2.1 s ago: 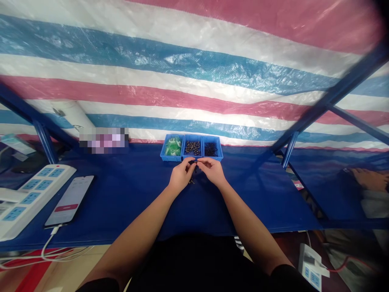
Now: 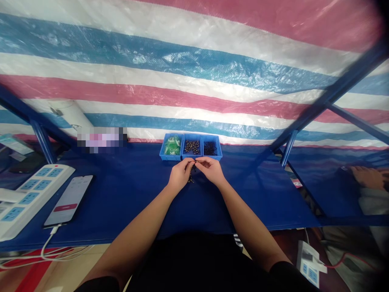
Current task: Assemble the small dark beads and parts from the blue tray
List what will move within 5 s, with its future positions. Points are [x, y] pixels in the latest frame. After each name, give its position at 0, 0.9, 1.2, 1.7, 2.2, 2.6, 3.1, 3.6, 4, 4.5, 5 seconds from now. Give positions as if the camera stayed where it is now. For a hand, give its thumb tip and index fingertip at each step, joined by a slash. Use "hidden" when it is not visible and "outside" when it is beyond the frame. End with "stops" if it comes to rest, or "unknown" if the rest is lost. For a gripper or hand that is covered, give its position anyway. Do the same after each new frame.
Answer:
right hand: [197, 165]/[196, 160] [197, 164]/[195, 160] [197, 164]/[195, 161] [203, 156]/[201, 150] [198, 167]/[197, 165] [198, 166]/[198, 167] [198, 168]/[197, 167] [200, 167]/[201, 169] [198, 161]/[197, 163] [196, 162]/[197, 162] [197, 163]/[196, 160]

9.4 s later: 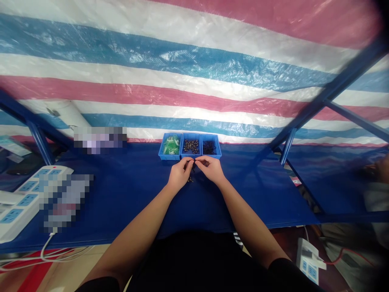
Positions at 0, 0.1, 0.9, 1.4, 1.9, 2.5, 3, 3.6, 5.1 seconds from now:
dark beaded strand: [191, 171] [191, 171] [191, 172] [192, 172] [191, 172] [192, 172] [191, 172] [191, 172] [179, 167]
left hand: [193, 163]/[193, 161] [193, 163]/[193, 159] [192, 163]/[194, 162] [192, 163]/[193, 161] [193, 163]/[193, 160] [193, 163]/[194, 161] [194, 164]/[196, 158] [192, 163]/[194, 157] [194, 174]/[200, 174]

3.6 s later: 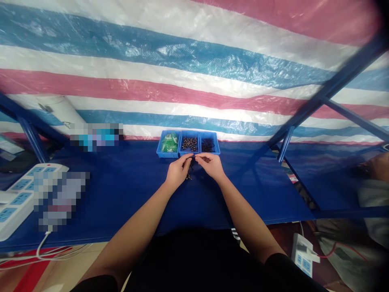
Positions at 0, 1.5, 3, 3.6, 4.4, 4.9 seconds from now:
dark beaded strand: [190, 170] [177, 165] [177, 166] [188, 166] stops
left hand: [191, 161]/[192, 155] [192, 172]/[198, 171] [194, 172]/[200, 170] [193, 166]/[198, 162] [193, 165]/[195, 159] [193, 165]/[196, 159]
right hand: [197, 158]/[195, 156] [199, 162]/[196, 162] [200, 172]/[201, 173] [199, 168]/[195, 167] [197, 165]/[192, 163] [197, 165]/[192, 164]

